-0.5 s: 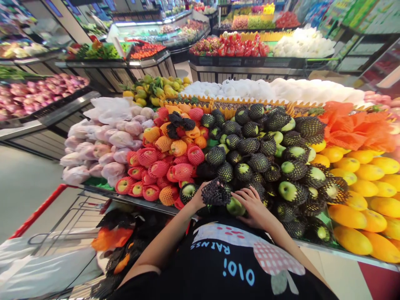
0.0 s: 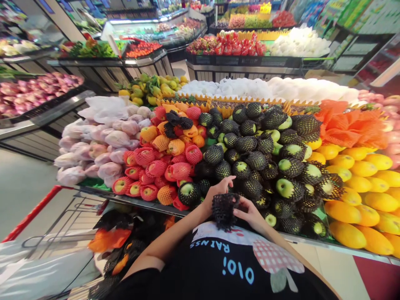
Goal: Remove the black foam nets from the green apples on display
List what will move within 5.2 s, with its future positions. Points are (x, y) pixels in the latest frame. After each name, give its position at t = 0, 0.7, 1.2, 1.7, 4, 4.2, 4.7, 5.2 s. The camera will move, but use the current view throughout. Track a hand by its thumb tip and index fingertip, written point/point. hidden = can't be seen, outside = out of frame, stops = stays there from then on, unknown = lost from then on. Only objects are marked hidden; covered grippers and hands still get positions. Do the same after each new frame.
green apple: hidden hidden (234, 205) (236, 206) (245, 205) (246, 198) (213, 157) (197, 136)
black foam net: (224, 209) (235, 206) (233, 210) (236, 206) (237, 210) (238, 203) (221, 161) (204, 139)
left hand: (234, 195)/(235, 180) (222, 196)/(223, 197) (226, 202)/(235, 190) (230, 197)/(231, 195) unknown
right hand: (235, 209)/(230, 205) (245, 204)/(249, 202) (250, 203)/(249, 198) (246, 200)/(246, 201) (238, 215)/(247, 189) (239, 210)/(251, 187) (236, 194)/(244, 171) (220, 163)/(206, 151)

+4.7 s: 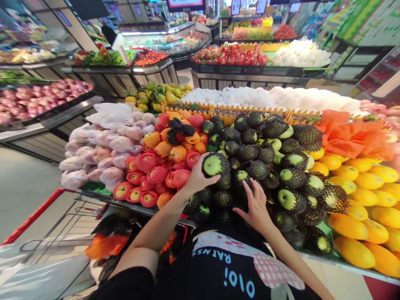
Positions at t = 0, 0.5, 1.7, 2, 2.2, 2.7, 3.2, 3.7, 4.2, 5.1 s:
green apple: (213, 166) (198, 145) (207, 126) stops
black foam net: (221, 170) (205, 148) (208, 126) stops
green apple in black net: (213, 163) (212, 163) (264, 187) (284, 197) (275, 184) (236, 151) (207, 162) (210, 158) stops
green apple: hidden hidden (211, 161) (212, 162) (212, 162) (202, 152) (156, 172) (221, 195) (232, 210) (243, 212)
black foam net: hidden hidden hidden hidden hidden hidden (166, 136) (166, 136) (166, 136) (166, 165)
left hand: (220, 176)/(211, 154) (203, 148)/(195, 136) (220, 139)/(217, 134) (208, 170)/(213, 161) (208, 169)/(212, 161) (203, 160)/(204, 145) (160, 182)/(153, 164) (222, 208)/(227, 185) (178, 144)/(175, 144) (163, 171)/(161, 171)
right hand: (237, 204)/(244, 181) (221, 170)/(207, 159) unknown

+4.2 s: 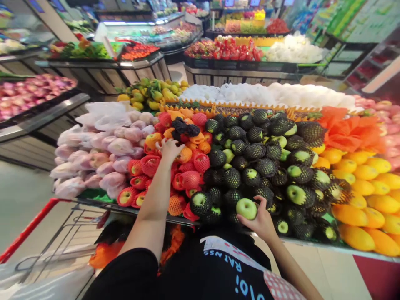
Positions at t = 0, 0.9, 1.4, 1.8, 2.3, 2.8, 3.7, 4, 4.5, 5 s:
green apple: (246, 209) (257, 211) (252, 213) (254, 221) (253, 223) (255, 219) (287, 224) (286, 218) (290, 218) (290, 218)
black foam net: (177, 136) (180, 169) (205, 182) (234, 199) (246, 205) (247, 214) (271, 214) (281, 222) (293, 237) (282, 234)
left hand: (185, 145)/(181, 145) (176, 174)/(174, 174) (205, 194)/(199, 184) (231, 209)/(231, 199) (242, 208)/(234, 200) (246, 213)/(243, 213) (265, 212)/(260, 204) (271, 218)/(267, 212) (289, 230)/(275, 223) (287, 224)/(272, 221)
right hand: (239, 215)/(252, 199) (250, 217)/(259, 202) (251, 223)/(248, 204) (258, 232)/(247, 212) (257, 233)/(247, 215) (255, 228)/(248, 209) (286, 229)/(276, 207) (289, 230)/(283, 209) (311, 223)/(289, 232) (297, 247)/(289, 245)

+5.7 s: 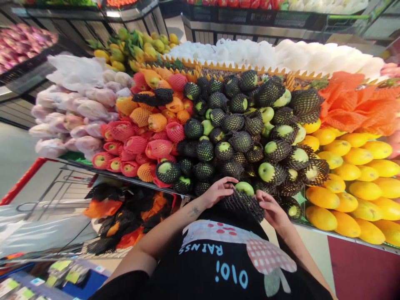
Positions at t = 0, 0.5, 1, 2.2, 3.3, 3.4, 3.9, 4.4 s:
green apple: (244, 190) (244, 192) (241, 192) (232, 191) (237, 192) (239, 191) (236, 188) (211, 142)
black foam net: (242, 205) (243, 197) (240, 194) (239, 201) (229, 197) (231, 194) (227, 192) (219, 139)
left hand: (234, 192)/(237, 184) (238, 187)/(232, 188) (235, 182)/(233, 185) (222, 177)/(232, 183) (230, 182)/(228, 186) (229, 181)/(228, 180) (236, 212)/(237, 174) (217, 155)/(208, 132)
right hand: (258, 204)/(263, 203) (253, 187)/(256, 188) (250, 182)/(251, 184) (248, 200)/(250, 188) (229, 204)/(242, 179) (230, 203)/(244, 178) (229, 201)/(248, 173) (228, 194)/(238, 168)

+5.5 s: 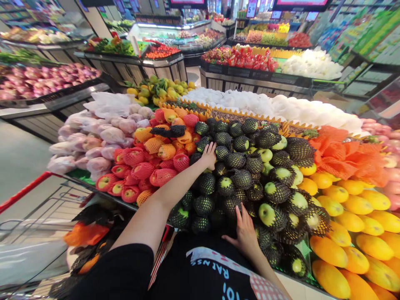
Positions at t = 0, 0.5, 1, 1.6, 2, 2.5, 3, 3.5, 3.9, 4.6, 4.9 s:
green apple: hidden hidden (212, 159) (203, 153) (184, 150) (218, 183) (265, 228) (241, 242) (237, 245) (235, 236) (239, 240)
black foam net: (177, 131) (177, 131) (177, 131) (177, 131) (177, 131) (177, 131) (180, 130) (201, 150) (215, 226) (219, 217) (216, 224)
left hand: (210, 167)/(215, 154) (211, 167)/(212, 153) (212, 167)/(214, 154) (205, 160)/(206, 146) (181, 148)/(189, 146) (212, 174)/(222, 191) (185, 123)/(185, 127) (198, 153)/(191, 146) (216, 218)/(213, 214) (212, 209)/(209, 210) (216, 211)/(213, 213)
right hand: (225, 234)/(236, 206) (229, 196)/(233, 180) (221, 160)/(216, 148) (220, 159)/(220, 146) (217, 163)/(210, 150) (212, 194)/(217, 166) (261, 247)/(265, 212) (236, 259)/(245, 229) (229, 260)/(241, 228) (235, 249)/(235, 219) (246, 254)/(234, 227)

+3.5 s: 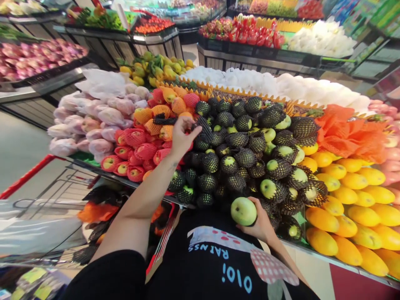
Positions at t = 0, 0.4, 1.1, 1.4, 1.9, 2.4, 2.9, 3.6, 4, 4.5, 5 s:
black foam net: (204, 129) (219, 200) (223, 192) (220, 198) (223, 200) (240, 216) (255, 216) (245, 212) (243, 212) (245, 216) (245, 222)
left hand: (202, 128)/(195, 122) (221, 189)/(218, 187) (217, 182)/(214, 184) (221, 184)/(217, 186) (226, 187)/(221, 189) (245, 200)/(240, 200) (247, 224)/(248, 227) (242, 196)/(238, 203) (240, 198)/(235, 205) (240, 202)/(235, 206) (241, 212)/(245, 206)
right hand: (239, 226)/(247, 201) (233, 225)/(244, 200) (238, 218)/(238, 193) (248, 223)/(237, 200) (251, 225)/(235, 198) (250, 214)/(245, 204) (267, 208)/(266, 209) (254, 201)/(251, 202) (254, 201)/(252, 205) (256, 207)/(254, 211) (258, 215)/(255, 212)

